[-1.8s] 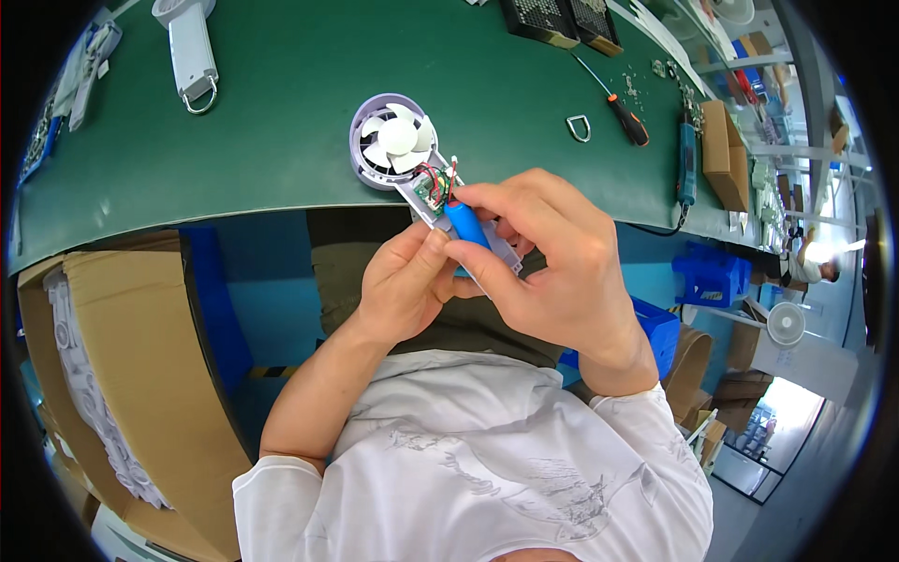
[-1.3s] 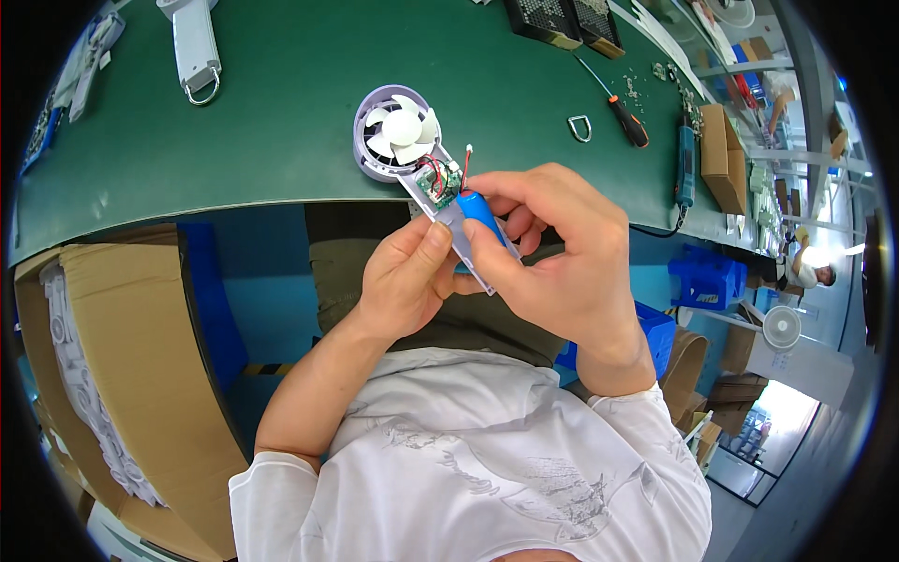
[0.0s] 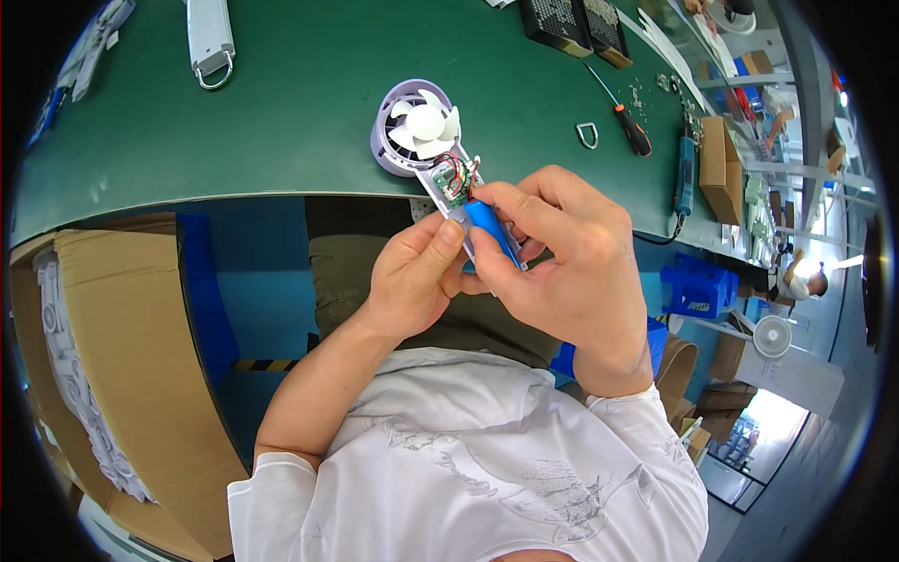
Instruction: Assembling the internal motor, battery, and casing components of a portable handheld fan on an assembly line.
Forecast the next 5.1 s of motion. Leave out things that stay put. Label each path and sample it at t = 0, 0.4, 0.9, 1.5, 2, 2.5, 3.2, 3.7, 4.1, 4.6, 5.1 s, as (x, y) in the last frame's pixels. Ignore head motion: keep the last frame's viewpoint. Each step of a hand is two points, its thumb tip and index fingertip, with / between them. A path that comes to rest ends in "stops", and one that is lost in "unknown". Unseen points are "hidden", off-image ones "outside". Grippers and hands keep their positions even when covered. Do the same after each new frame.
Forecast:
open lavender fan body with white blades: (445, 169) (444, 169) (445, 168) (443, 169) (442, 169) (442, 166) (453, 164) (457, 162) stops
blue cylindrical battery: (490, 230) (489, 232) (490, 232) (540, 219) (558, 178) (562, 189) (546, 179) (543, 176) stops
left hand: (443, 219)/(489, 207) (442, 219)/(489, 207) (441, 221)/(489, 209) (445, 214)/(494, 203) (438, 211)/(493, 197) (440, 209)/(493, 194) (451, 210)/(500, 195) (454, 211)/(506, 195) (457, 207)/(508, 195) stops
right hand: (492, 232)/(487, 194) (485, 235)/(486, 199) (485, 235)/(487, 199) (534, 209)/(532, 164) (524, 174)/(511, 146) (514, 179)/(509, 168) (500, 181)/(510, 177) (502, 181)/(512, 171) (498, 177)/(513, 164) (501, 181)/(513, 165) (505, 181)/(515, 167)

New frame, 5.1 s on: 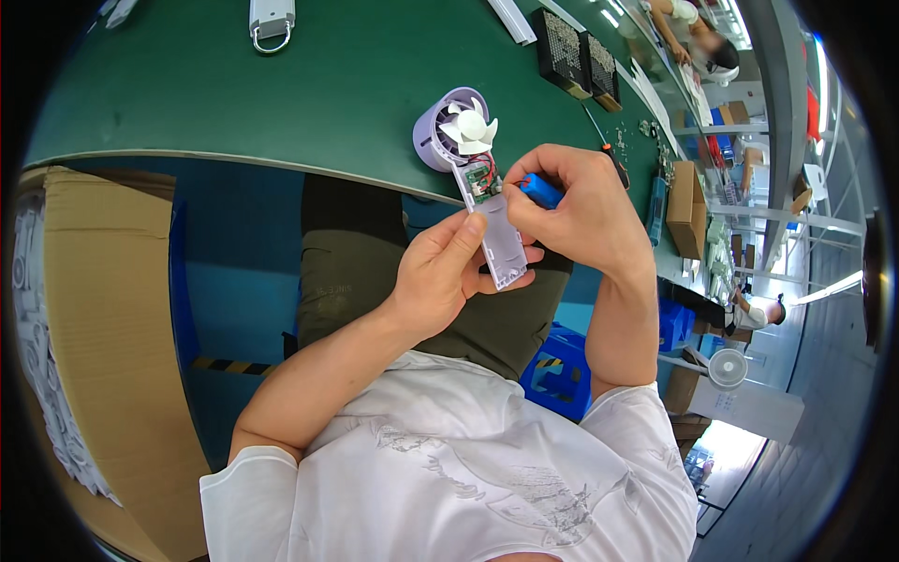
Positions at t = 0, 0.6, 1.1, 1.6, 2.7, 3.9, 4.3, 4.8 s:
blue cylindrical battery: (542, 191) (543, 190) (540, 190) (541, 189) (534, 235) (506, 230) (511, 246) (504, 236)
right hand: (513, 196)/(520, 185) (513, 194)/(519, 182) (513, 193)/(519, 184) (511, 195)/(521, 183) (515, 236)/(522, 192) (492, 240)/(507, 205) (499, 244)/(508, 214) (498, 239)/(507, 213)

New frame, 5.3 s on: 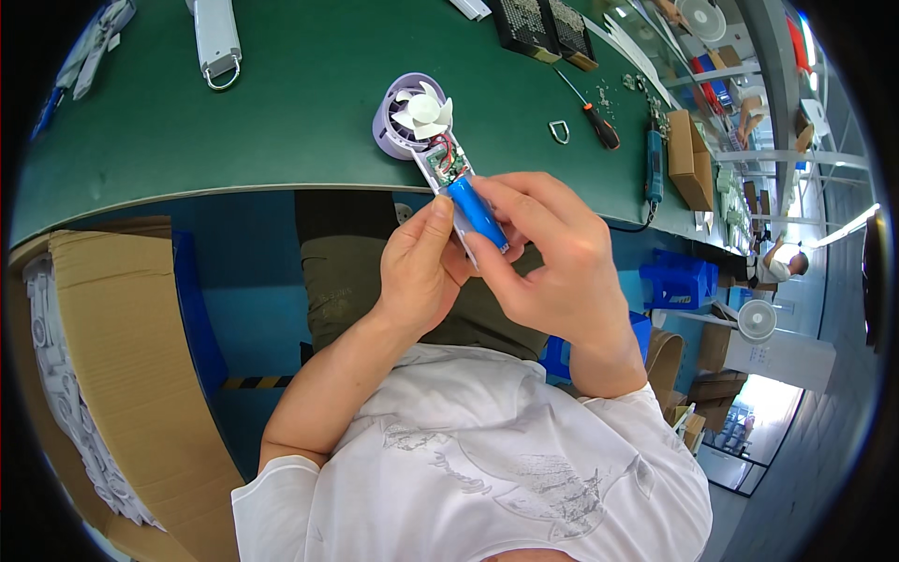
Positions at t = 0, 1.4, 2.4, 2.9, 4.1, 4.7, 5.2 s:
open lavender fan body with white blades: (438, 156) (435, 154) (432, 153) (438, 156) (441, 157) (430, 155) (407, 156)
left hand: (432, 195)/(483, 193) (427, 190)/(478, 184) (429, 192)/(479, 186) (436, 199)/(479, 192) (436, 204)/(485, 197) (426, 200)/(472, 186) (382, 200)/(441, 180)
right hand: (480, 232)/(481, 192) (519, 237)/(489, 222) (489, 197)/(491, 178) (474, 211)/(481, 189) (472, 213)/(488, 198) (475, 212)/(482, 192) (471, 230)/(496, 203)

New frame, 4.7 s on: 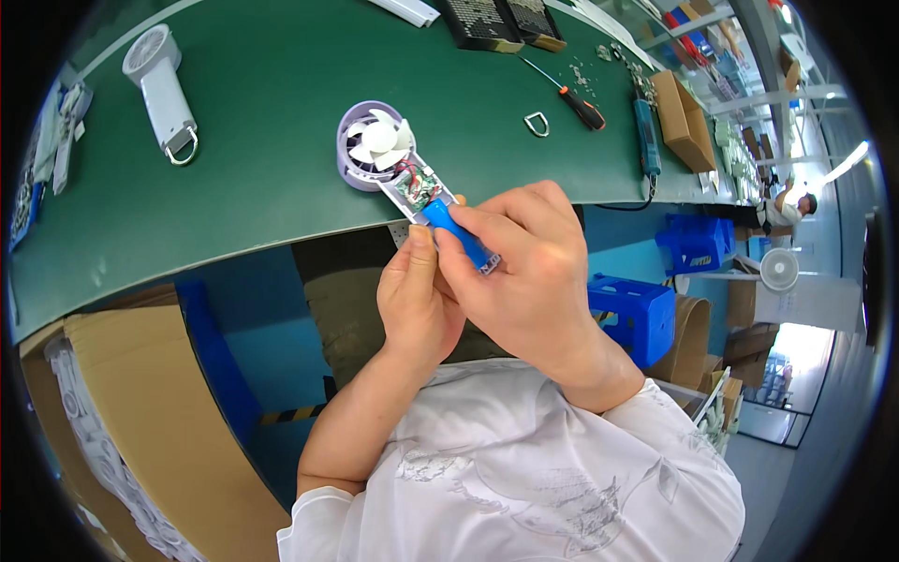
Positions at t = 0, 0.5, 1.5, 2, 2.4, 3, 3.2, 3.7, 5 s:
open lavender fan body with white blades: (406, 181) (382, 188) (333, 193) (345, 194) (354, 193) (389, 195) (395, 188) (398, 186) (424, 185)
blue cylindrical battery: (455, 233) (452, 235) (415, 227) (417, 226) (420, 222) (448, 238) (451, 233) (441, 234) (477, 233)
lavender fan cover with grille: (405, 8) (405, 8) (405, 8) (405, 8) (405, 8) (405, 8) (405, 8) (405, 8) (475, 137)
left hand: (410, 229)/(455, 202) (366, 238)/(423, 203) (316, 262)/(369, 243) (363, 273)/(406, 268) (384, 266)/(423, 258) (387, 238)/(431, 221) (386, 233)/(433, 208) (397, 228)/(444, 204) (435, 228)/(476, 197)
right hand: (459, 233)/(461, 213) (458, 253)/(476, 223) (436, 293)/(441, 256) (429, 284)/(447, 255) (420, 264)/(453, 221) (444, 240)/(465, 225) (445, 237)/(468, 221) (485, 76)/(487, 65) (503, 181)/(500, 120)

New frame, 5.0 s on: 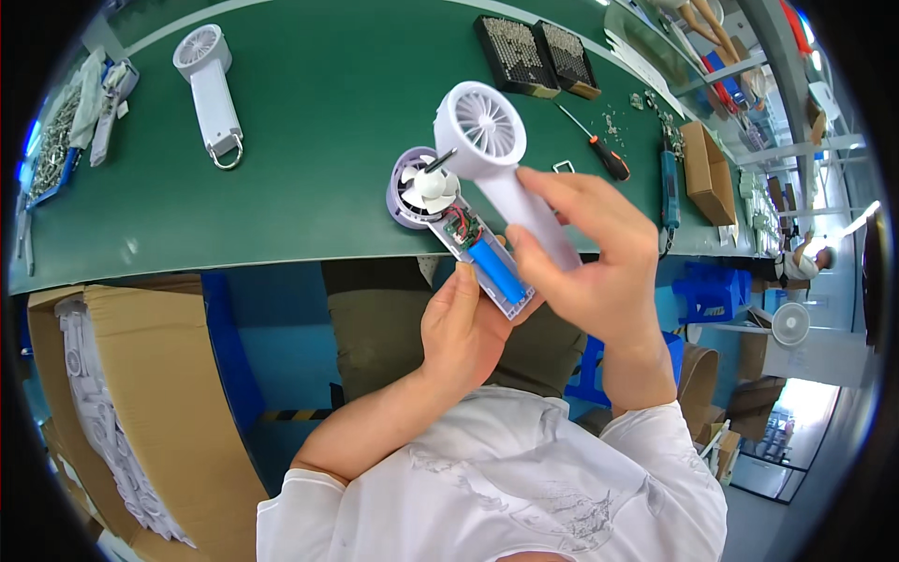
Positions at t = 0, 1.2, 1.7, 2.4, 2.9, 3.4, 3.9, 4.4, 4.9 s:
blue cylindrical battery: (497, 271) (495, 271) hidden hidden (486, 252) (481, 246) (471, 244) (470, 243) (476, 239)
lavender fan cover with grille: (506, 185) (510, 157) stops
left hand: (459, 262)/(500, 237) (456, 261)/(497, 236) (458, 261)/(498, 239) (459, 263)/(500, 244) (471, 271)/(493, 242) (467, 273)/(496, 241) (384, 276)/(377, 249) (411, 243)/(446, 106) (418, 241)/(452, 109)
right hand: (527, 229)/(531, 173) (496, 203)/(493, 181) (470, 222)/(467, 206) (473, 220)/(477, 201) (451, 250)/(482, 209) (451, 242)/(478, 214) (448, 237)/(475, 220) (445, 237)/(475, 229) (445, 238)/(472, 220)

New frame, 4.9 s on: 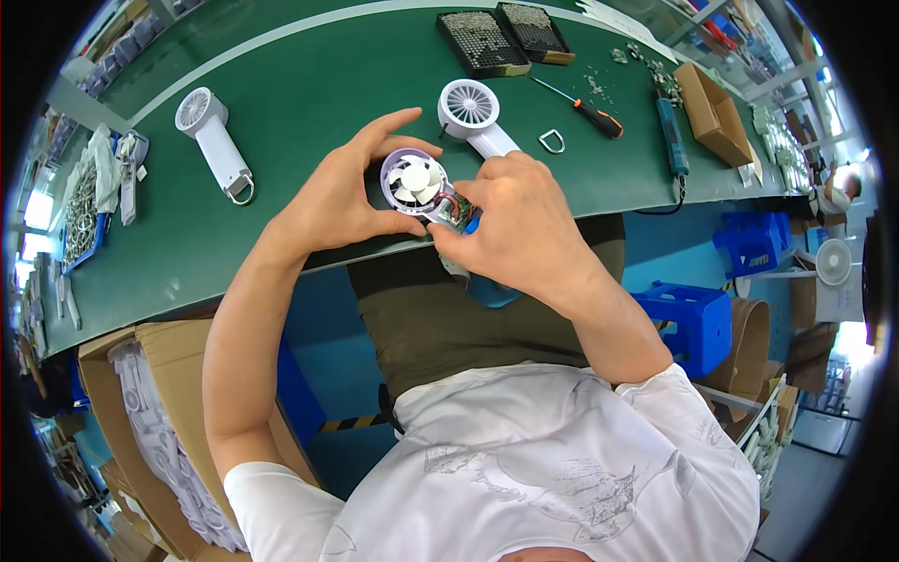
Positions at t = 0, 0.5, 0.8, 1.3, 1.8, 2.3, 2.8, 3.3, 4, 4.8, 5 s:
open lavender fan body with white blades: (445, 207) (443, 206) (443, 206) (443, 207) (443, 207) (433, 185) (377, 110) (336, 59) (435, 111) (496, 196) (497, 199)
blue cylindrical battery: (473, 223) (475, 222) (475, 222) (476, 223) (477, 224) (479, 198) (406, 76) (444, 79) (509, 89) (571, 206) (560, 204)
left hand: (421, 236)/(423, 111) (423, 235)/(421, 112) (421, 234)/(424, 116) (416, 234)/(429, 115) (418, 235)/(430, 122) (416, 218)/(408, 110) (355, 158)/(337, 74) (320, 138)/(321, 60) (415, 162)/(354, 36) (472, 231)/(437, 81) (474, 232)/(445, 85)
right hand: (445, 228)/(467, 207) (448, 228)/(467, 202) (449, 228)/(468, 202) (454, 227)/(462, 191) (455, 229)/(461, 191) (452, 214)/(463, 170) (522, 195)/(545, 176) (376, 156)/(413, 108) (428, 186)/(443, 145) (541, 183)/(539, 168) (528, 189)/(532, 186)

